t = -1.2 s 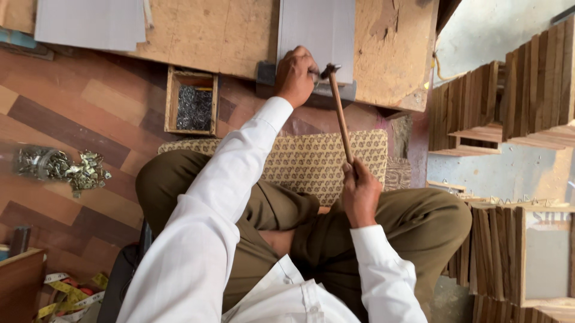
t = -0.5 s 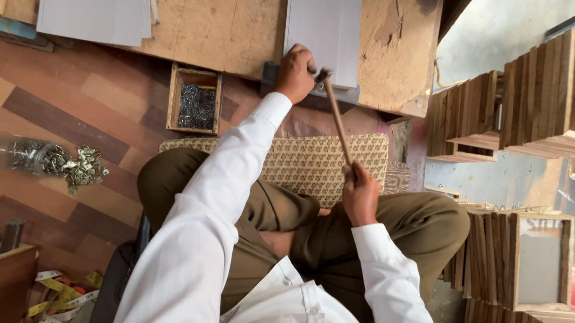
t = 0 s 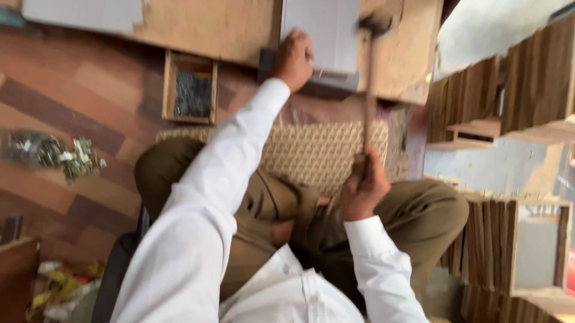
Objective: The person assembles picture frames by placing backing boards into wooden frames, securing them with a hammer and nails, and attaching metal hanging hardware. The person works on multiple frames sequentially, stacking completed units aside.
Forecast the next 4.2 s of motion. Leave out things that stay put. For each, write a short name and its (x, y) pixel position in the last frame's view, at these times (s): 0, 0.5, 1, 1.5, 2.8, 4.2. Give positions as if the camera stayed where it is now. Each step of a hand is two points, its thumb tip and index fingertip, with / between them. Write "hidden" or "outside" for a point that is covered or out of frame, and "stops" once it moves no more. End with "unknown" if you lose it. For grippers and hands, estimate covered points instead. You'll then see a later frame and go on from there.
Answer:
hammer with wooden handle: (370, 99) (370, 125) (381, 130) (390, 118) hidden (370, 122)
wooden frame with grey backing: (322, 34) (322, 18) (488, 69) (557, 249) (541, 240) (541, 240)
empty wooden frame: hidden outside hidden hidden (512, 56) (301, 28)
grey backing board: (81, 13) (81, 13) (81, 13) (81, 13) (81, 13) outside
left hand: (307, 51)/(308, 51) (316, 78)/(314, 76) (421, 26)/(434, 26) outside (448, 109)/(461, 103) (141, 20)/(141, 19)
right hand: (355, 155)/(360, 149) (355, 147)/(344, 148) (349, 148)/(354, 142) (323, 155)/(323, 150) (356, 152)/(349, 149) (354, 140)/(352, 136)

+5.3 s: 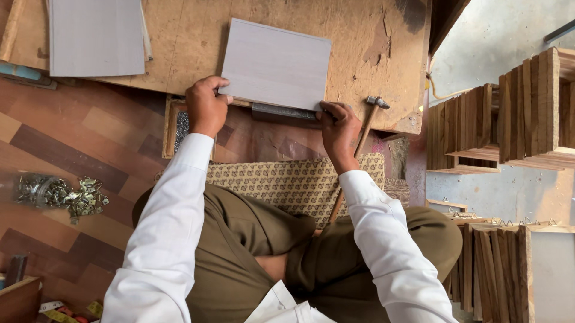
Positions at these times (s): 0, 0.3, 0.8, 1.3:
empty wooden frame: (274, 70) (277, 68) (278, 67) (289, 67)
left hand: (230, 97)/(227, 81) (231, 97)/(228, 83) (232, 96)/(228, 85) (241, 97)/(238, 85)

